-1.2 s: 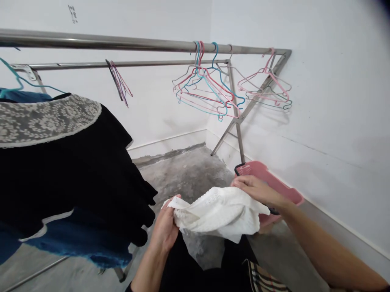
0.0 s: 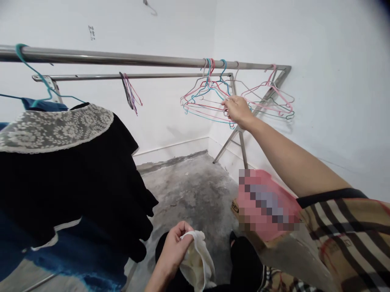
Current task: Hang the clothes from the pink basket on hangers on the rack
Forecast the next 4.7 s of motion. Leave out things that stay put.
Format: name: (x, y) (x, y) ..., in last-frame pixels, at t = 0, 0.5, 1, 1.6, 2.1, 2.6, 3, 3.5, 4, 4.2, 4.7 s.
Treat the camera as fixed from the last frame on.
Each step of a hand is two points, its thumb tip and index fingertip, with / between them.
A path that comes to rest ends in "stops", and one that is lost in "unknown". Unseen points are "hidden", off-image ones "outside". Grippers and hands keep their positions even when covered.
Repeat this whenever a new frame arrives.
white knit top: (198, 261) (197, 254) (193, 227) (206, 229) (217, 236) (216, 243) (219, 234) (217, 233) (223, 234) (222, 236) (227, 235)
grey-white wire hanger: (206, 97) (199, 116) (243, 203) (221, 215) (223, 216) (218, 209) (207, 216) (203, 224) (205, 218) (205, 216) (211, 213)
left hand: (197, 234)/(191, 238) (184, 216)/(181, 224) (181, 200)/(179, 202) (199, 202)/(198, 198) (207, 208)/(209, 201) (215, 209)/(219, 202) (200, 214)/(205, 208) (196, 221)/(201, 217) (196, 218)/(198, 215) (197, 217)/(198, 213) (205, 223)/(203, 210)
right hand: (224, 101)/(222, 105) (238, 120)/(230, 128) (308, 223)/(295, 224) (274, 226)/(264, 229) (280, 226)/(268, 222) (220, 248)/(217, 229) (251, 224)/(244, 217) (260, 221)/(252, 216) (256, 224)/(249, 213) (253, 223)/(245, 221) (252, 218)/(246, 218)

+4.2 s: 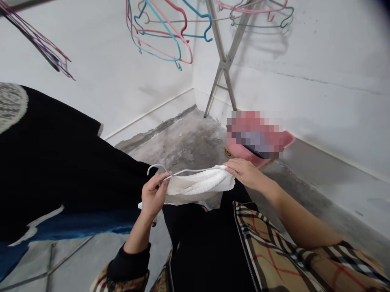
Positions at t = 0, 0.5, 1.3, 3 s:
white knit top: (196, 187) (200, 185) (205, 185) (176, 157)
grey-white wire hanger: (183, 174) (188, 169) (196, 165) (132, 105)
left hand: (169, 178)/(171, 175) (179, 181)/(177, 170) (170, 182)/(172, 180) (180, 198)/(177, 191)
right hand: (226, 169)/(220, 168) (223, 166)/(219, 166) (234, 163)/(229, 162) (198, 116)/(186, 106)

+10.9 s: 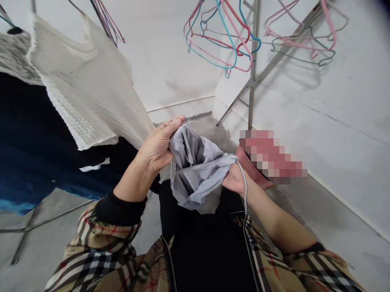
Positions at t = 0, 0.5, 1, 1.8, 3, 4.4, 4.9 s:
light grey shirt: (198, 170) (220, 167) (213, 179) (174, 182) (202, 166) (215, 173) (210, 179)
turquoise hanger: (213, 39) (213, 39) (213, 39) hidden (266, 189) (246, 150) (247, 158)
left hand: (184, 120)/(182, 119) (196, 142)/(194, 130) (198, 149)/(195, 159) (169, 145)/(172, 157) (199, 134)/(195, 135) (207, 146)/(209, 139) (205, 155)/(209, 148)
right hand: (217, 155)/(205, 154) (251, 143)/(240, 147) (249, 145)/(248, 146) unknown

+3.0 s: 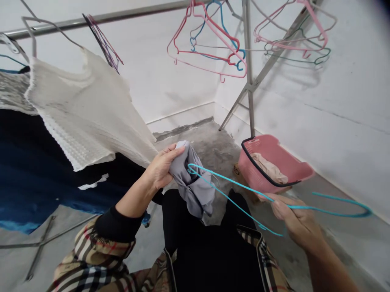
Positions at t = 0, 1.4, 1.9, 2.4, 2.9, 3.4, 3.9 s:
light grey shirt: (194, 180) (209, 185) (208, 191) (207, 183) (208, 188) (213, 179) (218, 176)
turquoise hanger: (262, 203) (233, 162) (236, 170) (208, 160) (206, 168) (199, 163) (202, 133)
left hand: (189, 148)/(186, 148) (198, 160)/(200, 152) (196, 168)/(201, 161) (176, 164)/(179, 158) (171, 170)/(175, 165) (176, 168)/(176, 166) (169, 153)/(156, 139)
right hand: (272, 201)/(257, 198) (234, 183)/(238, 193) (220, 184)/(221, 186) (246, 175)/(246, 177) (253, 175)/(252, 174) (256, 174)/(254, 161) (256, 151)/(249, 150)

